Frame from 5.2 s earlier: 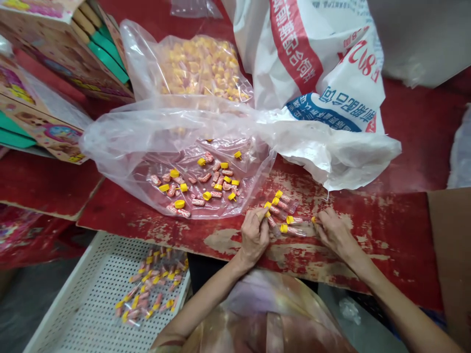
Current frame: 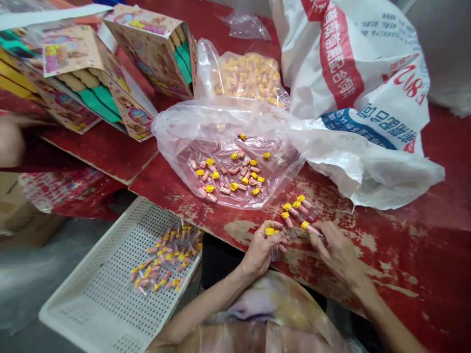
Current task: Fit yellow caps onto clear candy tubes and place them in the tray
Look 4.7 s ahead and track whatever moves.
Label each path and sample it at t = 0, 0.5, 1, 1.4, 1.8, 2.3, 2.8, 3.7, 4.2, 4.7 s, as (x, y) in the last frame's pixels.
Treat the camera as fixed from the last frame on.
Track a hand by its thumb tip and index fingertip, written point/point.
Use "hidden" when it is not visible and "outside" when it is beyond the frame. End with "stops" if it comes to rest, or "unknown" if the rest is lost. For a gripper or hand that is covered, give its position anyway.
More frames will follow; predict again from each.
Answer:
bunch of yellow-capped candy tubes: (273, 241) (271, 240) (267, 248) (266, 245) (268, 241) (269, 243) (264, 247) (230, 251) (181, 253) (146, 254)
yellow-capped pink candy tube: (288, 222) (288, 222) (307, 238) (296, 231) hidden hidden hidden hidden hidden hidden
yellow-capped pink candy tube: (293, 213) (293, 213) (293, 213) (293, 213) (293, 213) (295, 217) (297, 222) hidden hidden hidden
yellow-capped pink candy tube: (302, 209) (302, 209) (302, 209) (302, 209) (302, 209) (302, 209) (302, 209) (303, 216) (304, 222) (305, 229)
left hand: (285, 233)/(281, 227) (267, 231)/(275, 228) (268, 235)/(280, 230) (272, 236)/(274, 232) (264, 230)/(270, 224) (264, 234)/(275, 219) (268, 240)/(275, 227) (215, 240)/(231, 235) unknown
right hand: (310, 233)/(308, 230) (289, 229)/(290, 219) (310, 237)/(323, 245) (299, 235)/(299, 231) (292, 217)/(293, 210) unknown

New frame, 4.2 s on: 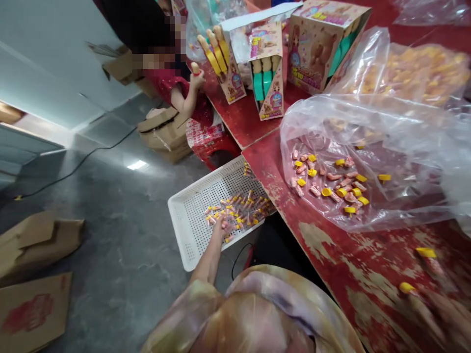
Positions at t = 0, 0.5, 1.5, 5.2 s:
bunch of yellow-capped candy tubes: (263, 218) (233, 202) hidden hidden
yellow-capped pink candy tube: (403, 280) (398, 289) (352, 272) hidden
yellow-capped pink candy tube: (432, 263) (432, 263) (401, 275) hidden

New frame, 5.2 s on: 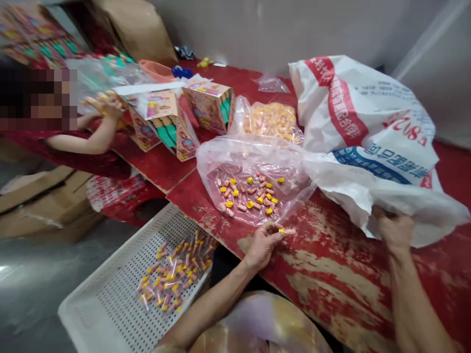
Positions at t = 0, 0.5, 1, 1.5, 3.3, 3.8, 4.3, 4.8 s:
yellow-capped pink candy tube: (286, 232) (296, 239) (300, 248) hidden (288, 240) stops
yellow-capped pink candy tube: hidden hidden hidden hidden hidden hidden (273, 207) (308, 243)
left hand: (285, 233)/(280, 229) (294, 240)/(288, 233) (296, 248)/(303, 246) (292, 244)/(299, 243) unknown

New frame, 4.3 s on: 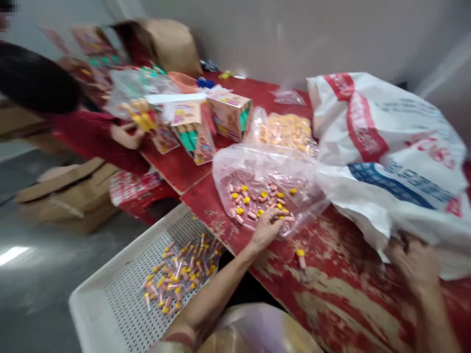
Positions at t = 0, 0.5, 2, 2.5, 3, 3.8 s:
yellow-capped pink candy tube: (286, 219) (322, 261) (315, 257) stops
yellow-capped pink candy tube: hidden hidden hidden hidden (289, 220) (322, 252)
left hand: (289, 219)/(291, 217) (325, 260)/(321, 255) unknown
right hand: (399, 243)/(401, 240) (335, 274)/(330, 260) unknown

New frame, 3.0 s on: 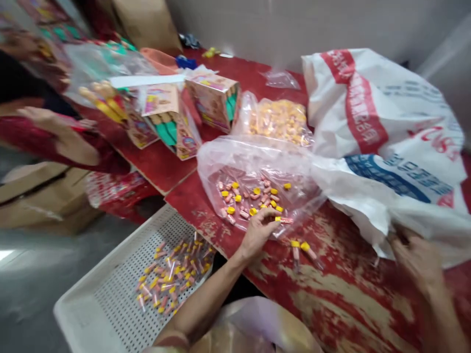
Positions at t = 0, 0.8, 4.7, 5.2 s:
yellow-capped pink candy tube: (283, 221) (313, 252) (360, 240) (360, 240)
yellow-capped pink candy tube: hidden hidden (299, 249) (312, 256)
left hand: (281, 222)/(283, 215) (313, 256)/(308, 248) (297, 255)/(296, 245) (310, 260)/(303, 251)
right hand: (387, 229)/(388, 229) (344, 266)/(342, 256) unknown

